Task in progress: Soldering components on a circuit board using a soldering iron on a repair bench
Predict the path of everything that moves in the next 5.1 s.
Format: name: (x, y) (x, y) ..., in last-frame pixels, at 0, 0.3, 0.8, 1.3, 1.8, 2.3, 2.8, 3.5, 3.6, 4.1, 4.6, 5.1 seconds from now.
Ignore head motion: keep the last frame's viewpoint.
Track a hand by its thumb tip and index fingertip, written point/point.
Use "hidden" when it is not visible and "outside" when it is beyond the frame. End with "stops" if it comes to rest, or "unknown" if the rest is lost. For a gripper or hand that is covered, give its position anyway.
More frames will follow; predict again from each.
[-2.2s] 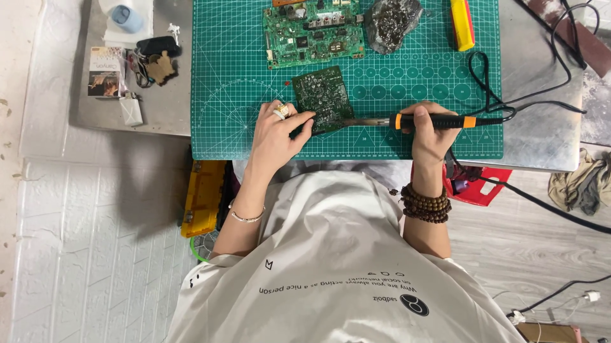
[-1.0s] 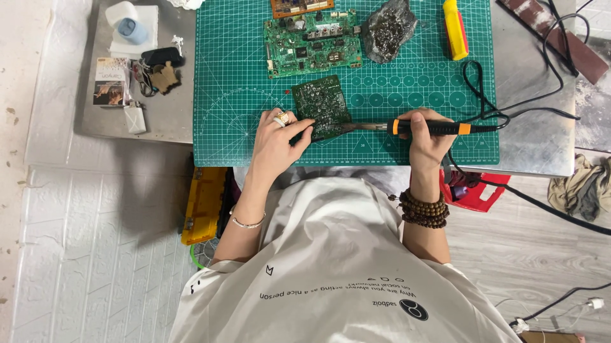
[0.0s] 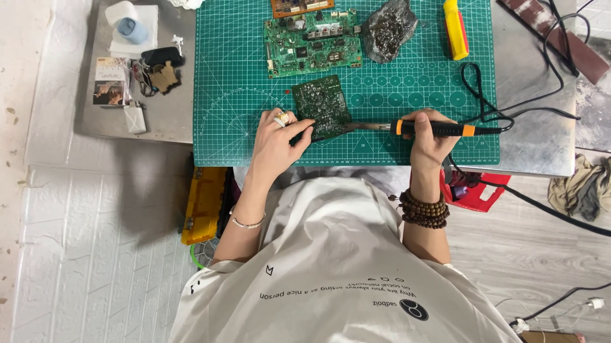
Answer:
black and orange soldering iron: (413, 128) (414, 127) (414, 126) (412, 126) (411, 127) (412, 126) (412, 125) (406, 128) (401, 129) (400, 126) stops
left hand: (311, 126)/(312, 125) (311, 126)/(312, 124) (300, 133)/(302, 130) (300, 131)/(303, 129) (303, 124)/(306, 122) (300, 134)/(302, 129) (302, 136)/(306, 131) (301, 125)/(303, 123) (299, 124)/(300, 121) (290, 126)/(291, 123) (306, 130)/(308, 126) (306, 129)/(306, 126)
right hand: (420, 112)/(405, 122) (421, 110)/(407, 120) (418, 111)/(403, 121) (415, 111)/(403, 119) (415, 112)/(401, 121) (416, 111)/(403, 120) (416, 111)/(403, 119) (409, 114)/(397, 120) (403, 117)/(393, 122) (401, 114)/(392, 119) (405, 111)/(393, 117) (405, 110)/(393, 116)

